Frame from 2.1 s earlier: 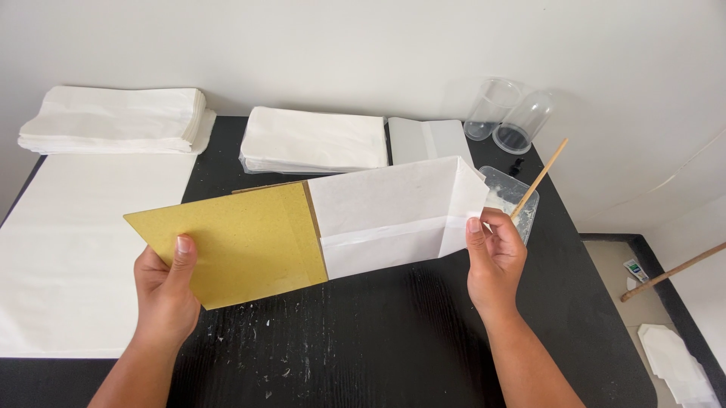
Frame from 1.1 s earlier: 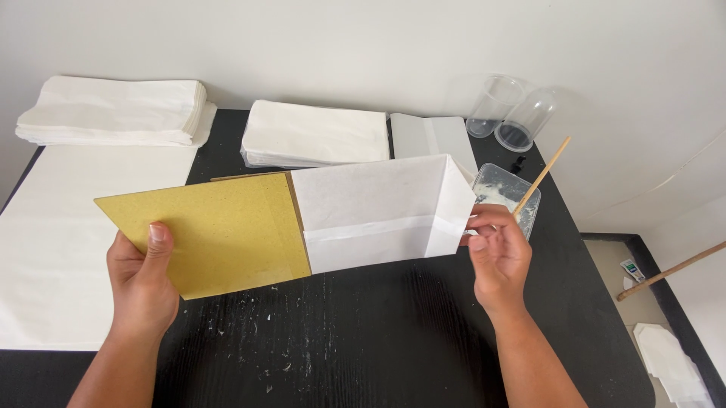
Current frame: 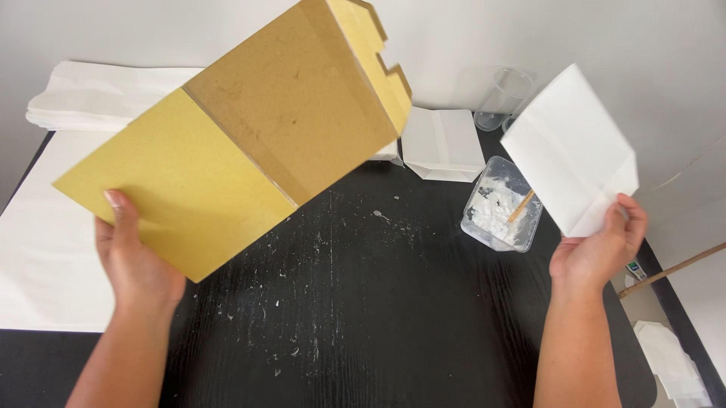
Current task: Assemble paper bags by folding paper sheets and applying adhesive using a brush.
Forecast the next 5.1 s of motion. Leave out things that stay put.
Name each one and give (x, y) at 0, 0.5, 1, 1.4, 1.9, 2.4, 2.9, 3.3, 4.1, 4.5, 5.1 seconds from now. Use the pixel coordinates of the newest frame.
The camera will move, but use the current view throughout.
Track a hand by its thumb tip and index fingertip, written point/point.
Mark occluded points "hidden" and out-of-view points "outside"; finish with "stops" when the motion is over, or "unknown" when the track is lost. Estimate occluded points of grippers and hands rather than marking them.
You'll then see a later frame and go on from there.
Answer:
yellow and brown cardboard template: (244, 145) (255, 171) (273, 180) (280, 185) (303, 202) (336, 288) (338, 300) (352, 282) stops
folded white paper bag: (571, 151) (490, 151) (446, 131) (443, 136) stops
left hand: (111, 192)/(121, 175) (153, 215)/(171, 203) (201, 228)/(163, 198) (212, 227)/(176, 201) (252, 253)/(209, 231) (320, 385)/(267, 348) (258, 393)/(252, 349) (123, 300)/(136, 280) (106, 292)/(106, 251) (48, 280)/(65, 257) (83, 269)/(82, 283)
right hand: (610, 208)/(621, 199) (517, 198)/(519, 175) (450, 163)/(460, 150) (437, 151)/(455, 155) (377, 226)/(384, 197) (377, 245)/(380, 213) (352, 277)/(352, 243) (359, 270)/(355, 243) (361, 267)/(358, 243) stops

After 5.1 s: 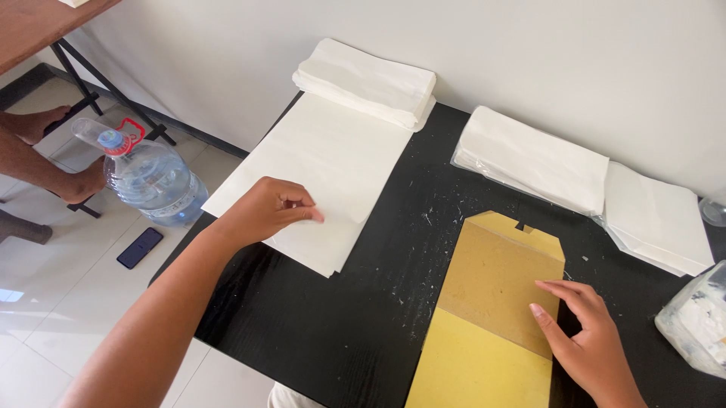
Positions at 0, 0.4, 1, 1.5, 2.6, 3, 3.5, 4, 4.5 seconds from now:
white paper sheet: (318, 176) (319, 170) (307, 164) (317, 170) (289, 156) (292, 190) (454, 378) outside (521, 292)
left hand: (323, 214)/(316, 224) (327, 209)/(320, 213) (322, 182)/(328, 182) (329, 204)/(318, 198) (287, 190)/(301, 196) (245, 242)/(254, 247) outside/(262, 389) (407, 318)/(415, 325) (460, 189)/(457, 184)
right hand: (537, 310)/(536, 286) (498, 296)/(494, 266) (360, 157)/(354, 145) (392, 132)/(389, 125) (382, 147)/(373, 117) (426, 172)/(402, 165) outside outside (663, 296)/outside

